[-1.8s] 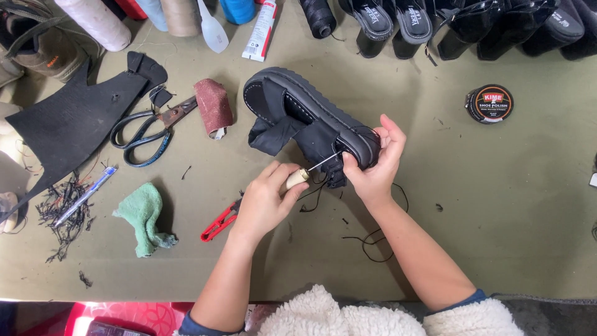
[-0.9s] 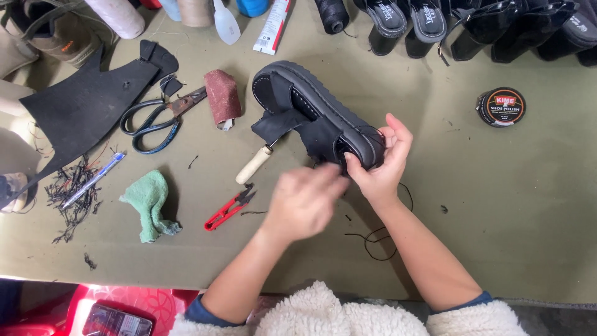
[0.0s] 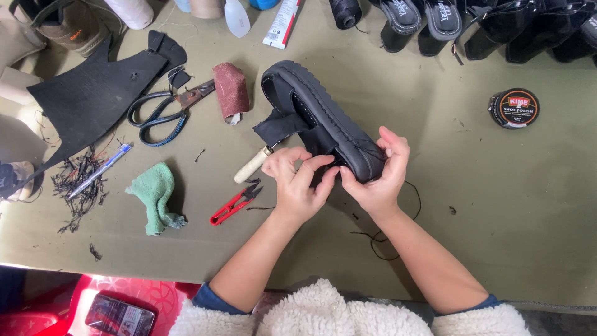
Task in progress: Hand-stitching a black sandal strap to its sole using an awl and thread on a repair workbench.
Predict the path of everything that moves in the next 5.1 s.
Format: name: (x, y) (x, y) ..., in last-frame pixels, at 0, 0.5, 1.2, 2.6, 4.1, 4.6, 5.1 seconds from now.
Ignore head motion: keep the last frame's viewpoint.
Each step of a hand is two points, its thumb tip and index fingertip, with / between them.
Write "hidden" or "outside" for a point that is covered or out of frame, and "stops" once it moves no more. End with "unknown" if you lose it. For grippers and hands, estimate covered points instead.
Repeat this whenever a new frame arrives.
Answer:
left hand: (334, 166)/(329, 161) (333, 168)/(329, 170) (336, 168)/(334, 165) (329, 166)/(322, 163) (323, 157)/(320, 161) (320, 159)/(318, 162) (325, 169)/(323, 170)
right hand: (343, 164)/(387, 131) (339, 167)/(382, 132) (343, 163)/(383, 131) (353, 155)/(400, 123) (340, 164)/(387, 133) stops

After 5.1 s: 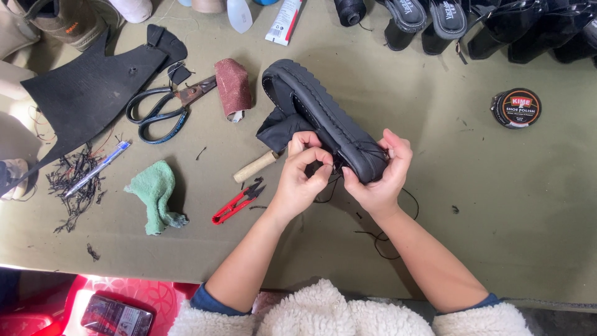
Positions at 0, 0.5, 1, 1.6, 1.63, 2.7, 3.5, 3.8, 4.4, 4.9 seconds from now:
left hand: (331, 168)/(329, 169) (327, 164)/(328, 165) (335, 176)/(343, 178) (339, 165)/(345, 154) (339, 164)/(344, 156) (332, 161)/(337, 159) (328, 160)/(328, 164) (332, 165)/(332, 167) (189, 208)/(197, 214) (344, 148)/(356, 123)
right hand: (347, 165)/(391, 132) (346, 157)/(384, 126) (352, 151)/(393, 123) (353, 150)/(395, 120) (351, 151)/(394, 121) (348, 153)/(390, 123) (342, 158)/(382, 129) (342, 162)/(381, 131) (357, 150)/(409, 114) (359, 174)/(394, 120)

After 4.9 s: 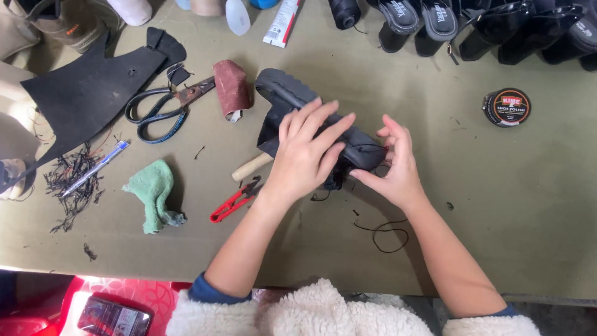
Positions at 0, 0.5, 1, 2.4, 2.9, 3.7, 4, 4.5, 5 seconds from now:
long black thread: (387, 231) (409, 221) (421, 191) (418, 193) (429, 188) (436, 193) (477, 208) (501, 170) (501, 170)
left hand: (340, 143)/(351, 119) (351, 129)/(349, 123) (350, 153)/(357, 109) (339, 164)/(354, 127) (347, 165)/(355, 127) (358, 168)/(361, 127) (356, 169)/(360, 128) (355, 167)/(359, 128) (358, 168)/(352, 159)
right hand: (355, 170)/(389, 117) (389, 167)/(400, 181) (440, 159)/(448, 169) (471, 180)/(473, 194) (512, 156)/(507, 176) (541, 160)/(527, 179) (590, 163)/(580, 180) (589, 155)/(592, 156) (365, 164)/(382, 119)

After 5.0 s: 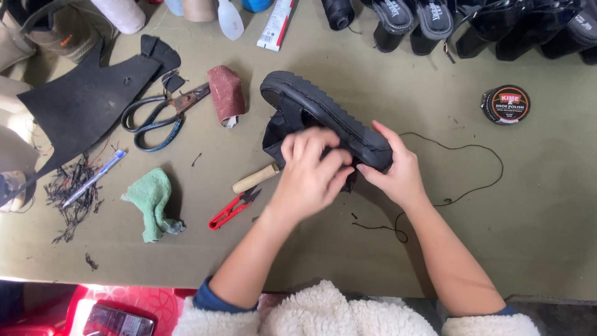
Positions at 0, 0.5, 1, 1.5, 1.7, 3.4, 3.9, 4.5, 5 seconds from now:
black sandal: (325, 121) (328, 115) (326, 115) (324, 122) (325, 119) (330, 129) (332, 122) (372, 94) (363, 98)
long black thread: (499, 170) (499, 170) (499, 170) (492, 167) (492, 167) (491, 196) stops
short black thread: (308, 193) (308, 193) (308, 193) (308, 193) (308, 193) (308, 193) (334, 201) (331, 181) (318, 180)
left hand: (353, 171)/(346, 162) (349, 159)/(346, 163) (356, 182)/(346, 187) (354, 180)/(344, 189) (350, 177)/(340, 186) (305, 163)/(307, 156) (306, 210)/(305, 212) (293, 174)/(294, 171) (314, 162)/(335, 153)
right hand: (361, 166)/(377, 120) (358, 168)/(372, 132) (356, 169)/(369, 134) (386, 169)/(395, 161) (387, 165)/(396, 172) (507, 132)/(516, 117) (355, 178)/(374, 133) (400, 143)/(407, 160) (467, 124)/(465, 120)

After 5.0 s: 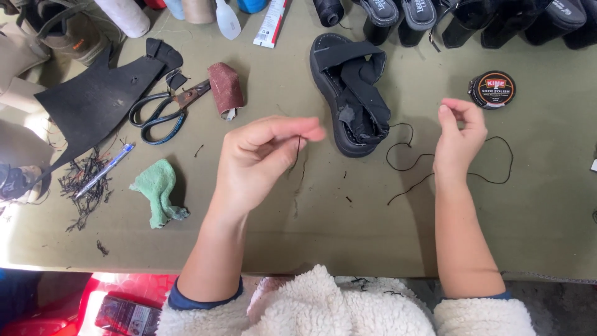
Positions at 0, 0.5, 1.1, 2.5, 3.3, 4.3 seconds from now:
long black thread: (476, 168) (465, 160) (471, 153) (458, 146) stops
short black thread: (298, 154) (301, 141) stops
left hand: (294, 139)/(312, 127) (281, 125)/(290, 128) (370, 146)/(371, 149) (361, 141)/(367, 141) (363, 142)/(366, 139) (358, 146)/(362, 141)
right hand: (447, 109)/(445, 105) (380, 109)/(385, 102) (431, 100)/(425, 102) (376, 131)/(376, 135) (369, 134)/(373, 126) (358, 152)/(370, 108)

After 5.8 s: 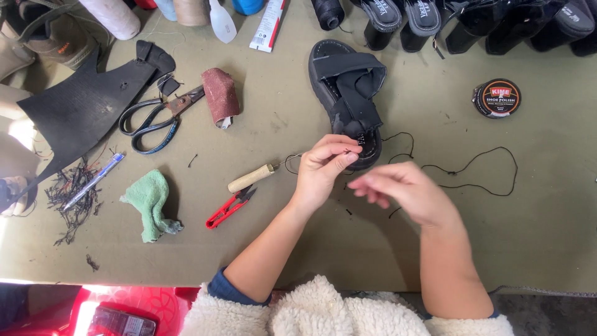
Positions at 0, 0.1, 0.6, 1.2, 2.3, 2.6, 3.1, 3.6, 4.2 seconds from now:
long black thread: (459, 173) (459, 173) (458, 172) (475, 172) (463, 171) stops
left hand: (356, 155)/(359, 149) (358, 159)/(362, 152) (366, 164)/(369, 158) (387, 176)/(387, 177) (379, 138)/(372, 139) (378, 138)/(380, 136) (376, 138)/(373, 138) (376, 139)/(379, 137) (371, 139)/(368, 134)
right hand: (368, 174)/(357, 181) (358, 170)/(346, 173) (377, 157)/(368, 157) (392, 164)/(393, 170) (384, 134)/(380, 137) (386, 134)/(382, 139) (383, 135)/(380, 139) (384, 135)/(381, 141) (380, 138)/(378, 142)

